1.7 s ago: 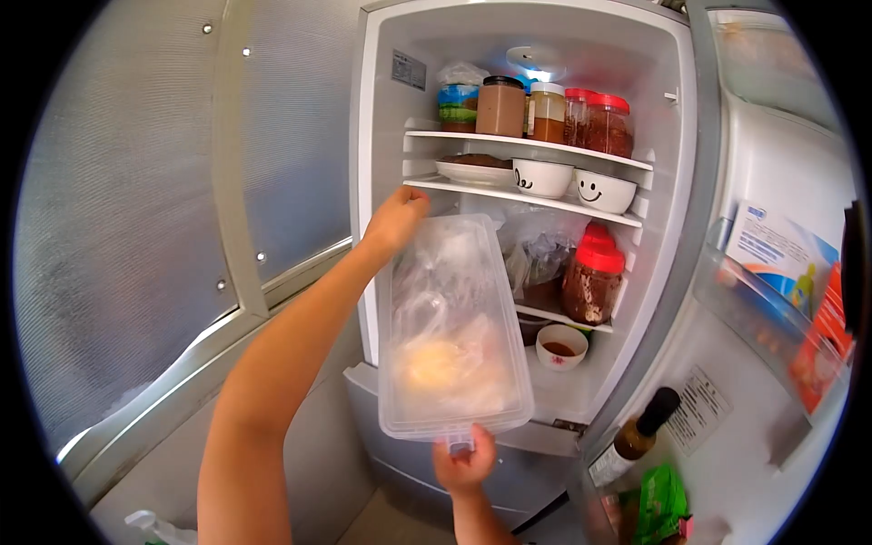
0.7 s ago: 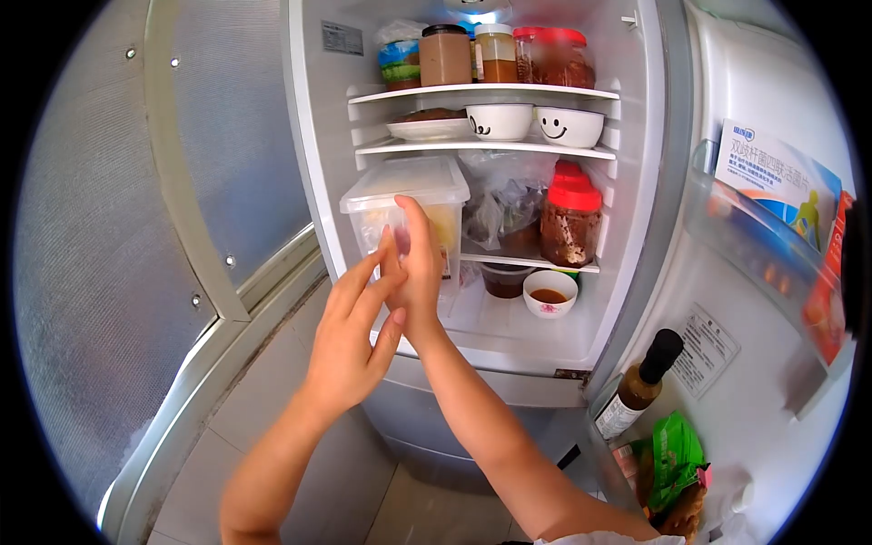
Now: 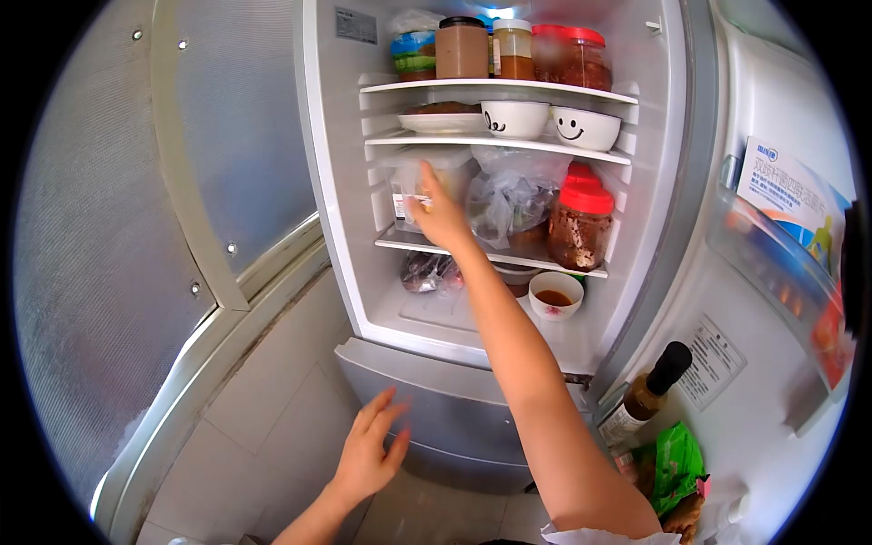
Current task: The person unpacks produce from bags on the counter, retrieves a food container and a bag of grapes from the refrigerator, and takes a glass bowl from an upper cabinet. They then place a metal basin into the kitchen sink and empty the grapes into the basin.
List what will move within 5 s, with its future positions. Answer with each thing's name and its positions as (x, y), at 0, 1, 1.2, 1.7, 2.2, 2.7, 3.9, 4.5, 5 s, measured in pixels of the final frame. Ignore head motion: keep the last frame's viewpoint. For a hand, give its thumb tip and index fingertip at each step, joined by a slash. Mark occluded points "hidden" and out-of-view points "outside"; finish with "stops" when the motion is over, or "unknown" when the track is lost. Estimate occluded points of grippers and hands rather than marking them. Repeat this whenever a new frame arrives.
translucent plastic produce bag: (514, 202) (498, 199) (492, 192) outside hidden outside outside stops
silver refrigerator door: (756, 300) (756, 300) (756, 300) (756, 300) (756, 300) (756, 300) (448, 293) (443, 261) hidden
left hand: (404, 437)/(404, 410) outside outside outside unknown
right hand: (416, 201)/(433, 164) (518, 158)/(522, 149) (516, 156)/(520, 139) (371, 485)/(330, 477) unknown

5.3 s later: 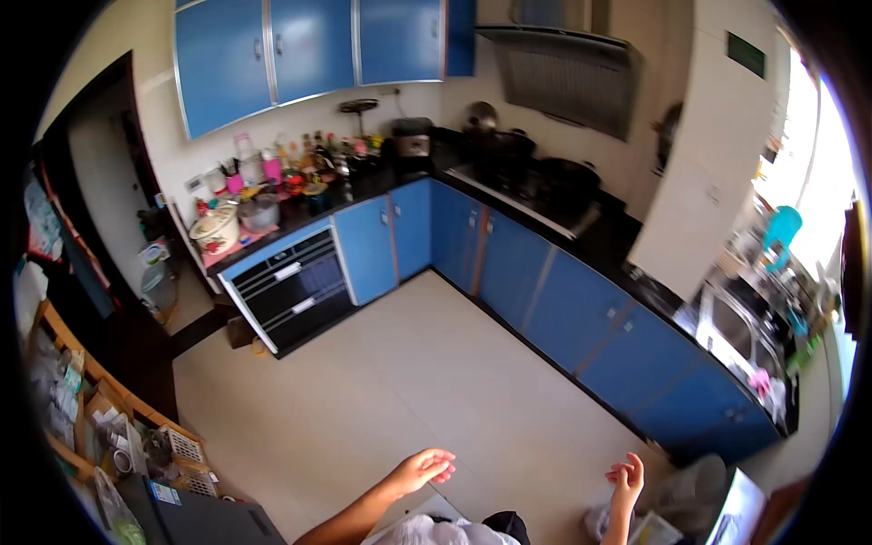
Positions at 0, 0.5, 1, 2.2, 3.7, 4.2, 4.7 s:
blue cabinet door: (311, 48) (311, 48) (311, 48) (365, 52) (381, 31) stops
left hand: (445, 463)/(452, 460) (399, 314)/(404, 314) (333, 255)/(336, 257) (286, 204)/(288, 205) unknown
right hand: (622, 468)/(630, 455) (515, 287)/(513, 282) (366, 168)/(364, 165) (366, 62)/(362, 53) unknown

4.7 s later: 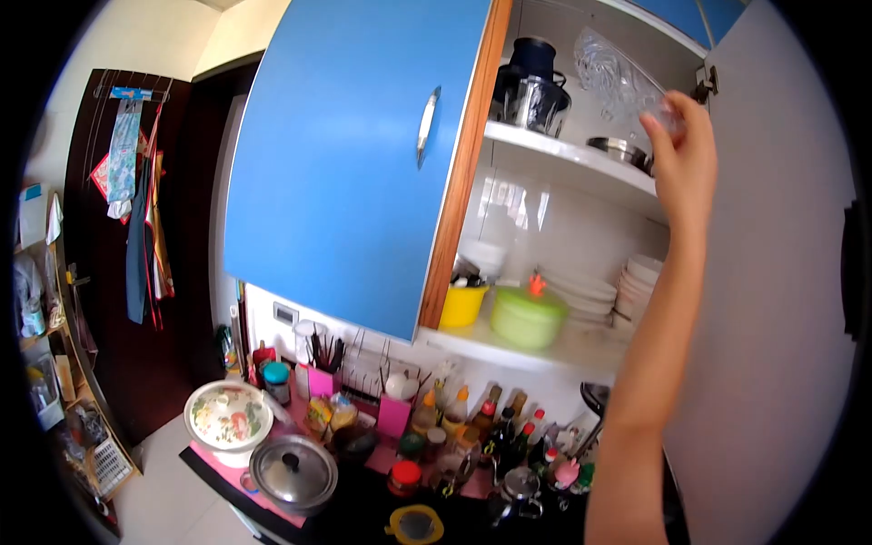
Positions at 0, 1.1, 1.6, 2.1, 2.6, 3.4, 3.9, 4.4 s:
blue cabinet door: (770, 286) (312, 208) hidden hidden hidden hidden hidden hidden
right hand: (650, 120)/(665, 101) outside unknown

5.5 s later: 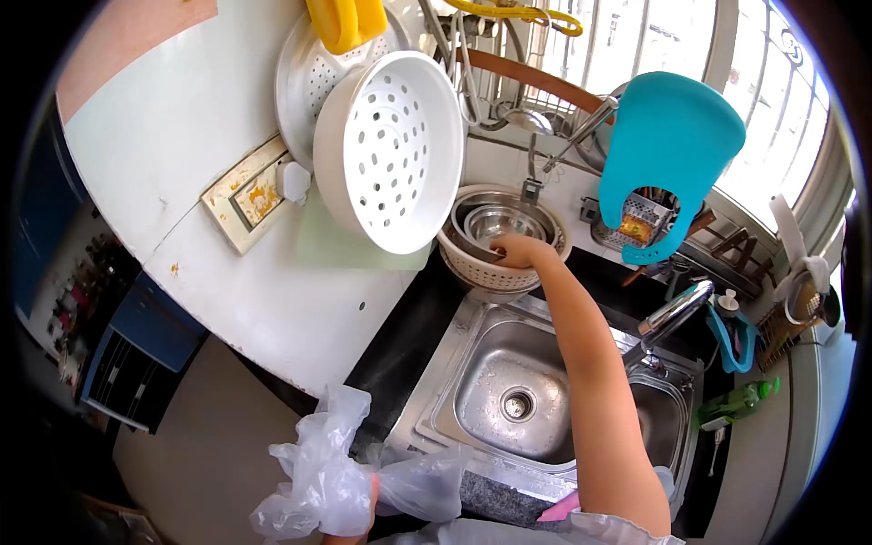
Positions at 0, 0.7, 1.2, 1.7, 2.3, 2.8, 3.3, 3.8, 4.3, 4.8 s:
translucent plastic produce bag: (354, 477) (338, 494) (318, 506) (315, 504) (311, 495) (314, 462) (341, 450) (332, 442) (336, 452) (457, 441)
steel basin: (499, 226) (501, 212) (515, 204) (522, 220) (504, 235) (540, 398) stops
pink dishcloth: (560, 510) (560, 510) (560, 510) (560, 510) (560, 510) (560, 510) (560, 510) (520, 489) (450, 455) (555, 523)
left hand: (375, 483)/(359, 467) (359, 499)/(344, 487) (337, 507)/(329, 499) (328, 507)/(325, 502) (322, 498)/(316, 491) (325, 467)/(315, 453) (335, 447)/(331, 436) (325, 437)/(321, 424) (339, 447)/(332, 433) (445, 470)/(445, 454)
right hand: (496, 262)/(492, 251) (549, 204)/(544, 210) (569, 225)/(558, 215) (573, 239)/(565, 234) (570, 269)/(558, 265) (530, 415)/(533, 412) (560, 454)/(567, 433) (491, 511)/(498, 487) (436, 483)/(429, 461) (524, 506)/(531, 484)

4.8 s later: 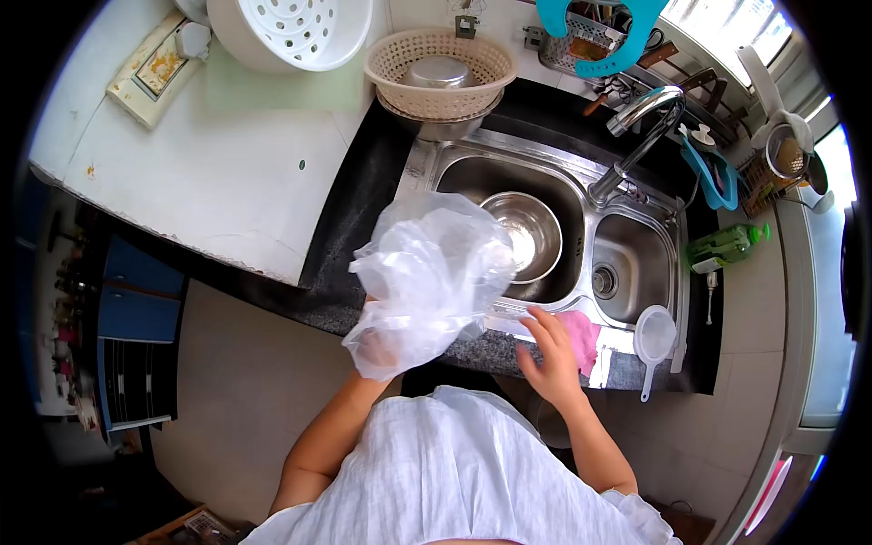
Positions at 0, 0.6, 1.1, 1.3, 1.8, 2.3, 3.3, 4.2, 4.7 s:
translucent plastic produce bag: (429, 279) (472, 321) (434, 362) (432, 360) (415, 403) (420, 360) (382, 355) (462, 340) (470, 348)
bunch of red grapes: hidden hidden hidden hidden hidden hidden (391, 359) (789, 196) (581, 231)
wilted green grape leaves: hidden hidden hidden hidden hidden hidden hidden (433, 339) (490, 338)
left hand: (425, 319)/(419, 297) (448, 375)/(413, 286) (361, 354)/(326, 288) (370, 368)/(329, 288) (310, 370)/(272, 308) (333, 400)/(279, 353) (287, 346)/(265, 311) (315, 335)/(299, 291) (285, 347)/(265, 305)
right hand: (523, 349)/(525, 320) (465, 364)/(462, 319) (594, 353)/(601, 311) (439, 403)/(419, 392) (501, 370)/(480, 351) (459, 355)/(444, 335) (505, 357)/(504, 338) unknown

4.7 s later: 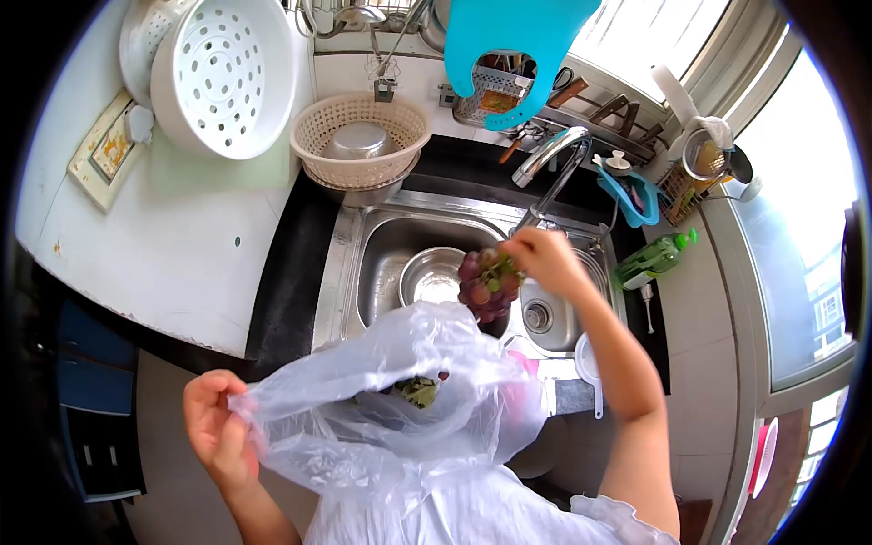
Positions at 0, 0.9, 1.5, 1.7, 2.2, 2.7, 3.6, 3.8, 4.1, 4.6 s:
translucent plastic produce bag: (402, 402) (410, 373) (402, 392) (402, 411) (408, 424) (412, 418) (423, 412) (414, 431) (418, 474) (464, 433)
bunch of red grapes: (489, 285) (442, 282) (439, 292) (437, 296) (435, 305) (435, 305) (435, 305) (435, 305) (435, 305) hidden
wilted green grape leaves: (418, 391) (414, 359) hidden hidden hidden hidden hidden (462, 454) outside outside
left hand: (242, 416)/(221, 380) (305, 422)/(267, 377) (330, 447)/(302, 402) (339, 462)/(309, 423) (332, 470)/(307, 436) (323, 459)/(280, 417) (335, 440)/(289, 405) (297, 428)/(263, 383) (307, 449)/(293, 409) (335, 403)/(351, 328)
right hand: (509, 249)/(512, 247) (457, 293)/(458, 290) (433, 441)/(402, 434) (381, 408)/(360, 395) (417, 375)/(397, 359) (398, 411)/(382, 398) (385, 413)/(375, 400) (486, 481)/(468, 461) outside outside

